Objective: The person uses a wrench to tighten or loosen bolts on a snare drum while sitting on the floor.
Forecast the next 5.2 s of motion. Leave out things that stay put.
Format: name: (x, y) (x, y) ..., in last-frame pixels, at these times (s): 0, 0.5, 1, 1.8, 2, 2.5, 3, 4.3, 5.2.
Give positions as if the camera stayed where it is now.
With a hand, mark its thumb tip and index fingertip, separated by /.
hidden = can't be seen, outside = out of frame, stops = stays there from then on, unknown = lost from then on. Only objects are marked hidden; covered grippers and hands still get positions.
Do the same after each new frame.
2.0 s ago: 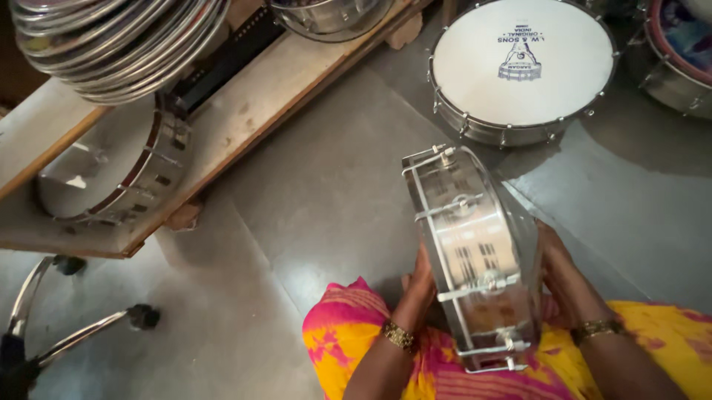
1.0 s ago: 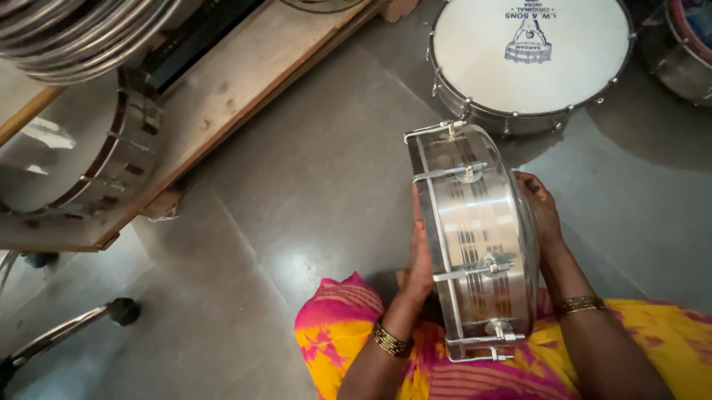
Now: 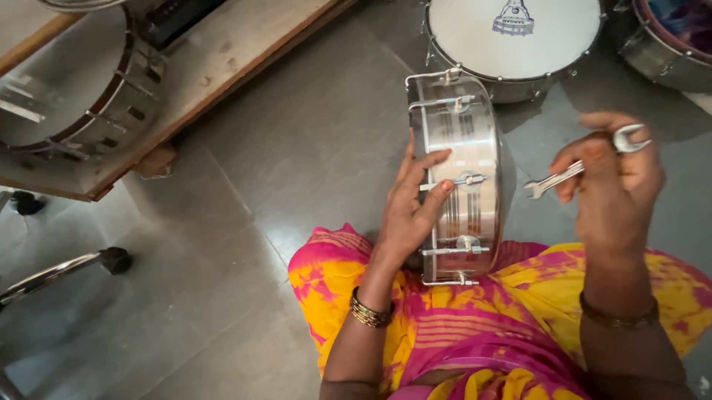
steel open-end wrench: (585, 164) (545, 186) (525, 188) (533, 168) (509, 193) (505, 137) (521, 185) (517, 138) (521, 192)
left hand: (449, 184)/(443, 154) (458, 187)/(426, 144) (458, 189)/(456, 176) (445, 184)/(445, 173) (451, 187)/(445, 170) (461, 205)/(418, 154) (454, 200)/(413, 151) (443, 209)/(406, 163) (451, 210)/(415, 167)
right hand: (594, 136)/(588, 127) (555, 166)/(567, 149) (531, 174)/(553, 166) (543, 144)/(557, 130) (508, 179)/(527, 170) (485, 102)/(487, 95) (530, 162)/(545, 152) (502, 115)/(502, 104) (529, 168)/(535, 161)

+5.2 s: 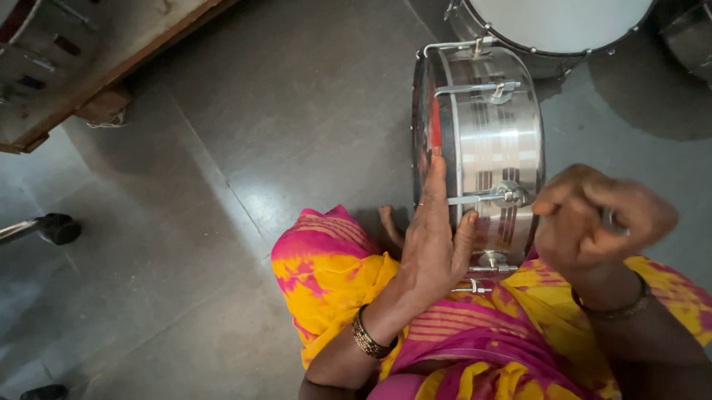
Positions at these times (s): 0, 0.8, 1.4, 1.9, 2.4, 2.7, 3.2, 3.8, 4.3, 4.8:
steel snare drum with striped shell: (478, 164) (475, 174) (479, 172) (475, 167) (479, 173) (478, 170) (480, 164) (492, 196) (518, 193) (537, 189)
steel open-end wrench: (565, 209) (568, 178) (529, 136) (556, 184) (537, 140) (589, 141) (551, 130) (531, 176) (680, 130) (611, 110)
left hand: (469, 214)/(433, 160) (469, 205)/(435, 151) (467, 214)/(433, 158) (468, 204)/(434, 152) (471, 213)/(436, 160) (472, 206)/(436, 155) (472, 207)/(437, 155) (485, 184)/(445, 126) (495, 145)/(500, 103) (523, 163)/(531, 117)
right hand: (577, 180)/(591, 176) (593, 145)/(601, 131) (506, 92)/(511, 91) (568, 154)/(583, 141) (523, 90)/(532, 96) (603, 89)/(599, 84) (546, 87)/(545, 84) (524, 139)/(528, 123) outside/(707, 75) (623, 68)/(636, 58)

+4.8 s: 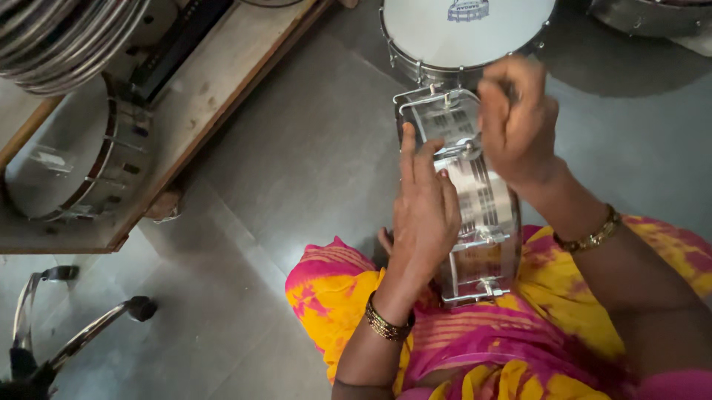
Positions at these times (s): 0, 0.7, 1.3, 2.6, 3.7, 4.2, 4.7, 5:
steel snare drum with striped shell: (462, 194) (469, 196) (475, 195) (483, 194) (487, 194) (487, 185) (484, 189) (469, 191)
steel open-end wrench: (493, 118) (530, 108) (497, 99) (575, 88) (564, 95) (529, 110) (521, 83) (558, 85)
left hand: (443, 176)/(436, 138) (450, 175)/(443, 136) (462, 176)/(458, 136) (469, 175)/(469, 134) (474, 170)/(477, 130) (480, 169)/(478, 126) (476, 157)/(477, 118) (442, 161)/(426, 118)
right hand: (485, 85)/(495, 75) (528, 64)/(531, 54) (470, 62)/(474, 68) (571, 34)/(567, 40) (560, 40)/(559, 39) (519, 71)/(527, 66) (508, 40)/(507, 52) (561, 45)/(527, 64)

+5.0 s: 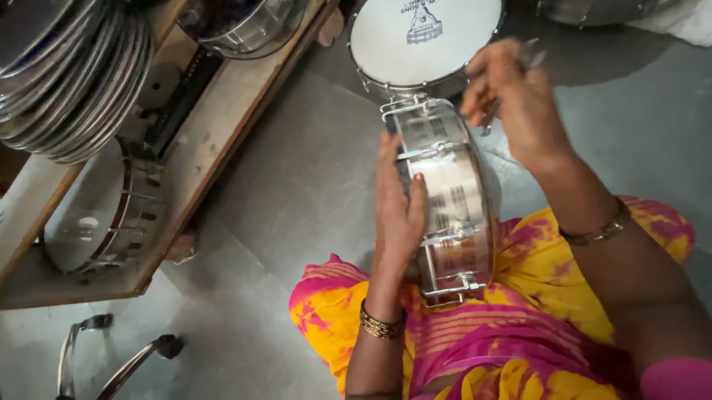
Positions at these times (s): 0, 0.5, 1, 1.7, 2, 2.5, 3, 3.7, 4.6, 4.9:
steel snare drum with striped shell: (445, 200) (422, 203) (425, 200) (422, 187) (421, 177) (422, 186) (414, 186) (416, 204) (380, 210) (377, 207)
steel open-end wrench: (508, 92) (486, 181) hidden hidden hidden hidden hidden (518, 203) (417, 208) (408, 176)
left hand: (416, 175)/(395, 139) (393, 178)/(372, 151) (397, 179)/(374, 151) (407, 230)/(373, 199) (401, 236)/(371, 208) (419, 260)/(390, 231) (406, 252)/(365, 226) (393, 266)/(387, 257) (389, 214)/(365, 188) (389, 216)/(373, 195)
right hand: (502, 57)/(478, 77) (472, 156)/(472, 165) (444, 177)/(438, 187) (444, 151)/(435, 161) (440, 130)/(431, 139) (445, 121)/(433, 129) (449, 106)/(450, 120) (515, 173)/(507, 168) (419, 195)/(413, 190) (412, 162)/(410, 155)

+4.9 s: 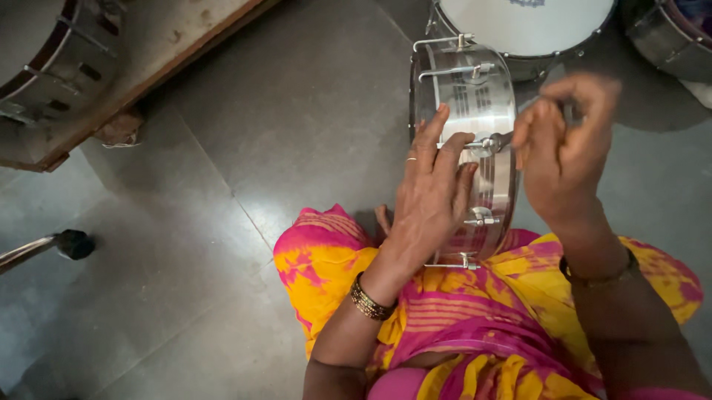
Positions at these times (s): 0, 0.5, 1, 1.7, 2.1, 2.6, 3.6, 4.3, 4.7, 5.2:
steel snare drum with striped shell: (464, 152) (476, 166) (489, 175) (459, 178) (448, 163) (484, 169) (499, 167) (510, 173) (515, 176) (518, 179)
steel open-end wrench: (531, 127) (647, 138) (638, 115) hidden hidden (570, 140) (566, 107) (588, 139) (560, 93) (588, 132)
left hand: (472, 167)/(467, 136) (478, 163)/(470, 129) (490, 128)/(467, 77) (517, 187)/(498, 137) (512, 188)/(499, 163) (521, 178)/(501, 122) (528, 189)/(514, 125) (533, 192)/(522, 130) (537, 192)/(526, 129) (542, 193)/(533, 129)
right hand: (543, 112)/(551, 102) (677, 107)/(688, 97) (662, 90)/(673, 80) (456, 96)/(460, 87) (438, 108)/(442, 95) (578, 122)/(592, 105) (577, 65)/(579, 57) (595, 108)/(610, 100) (559, 50)/(555, 46) (593, 101)/(611, 90)

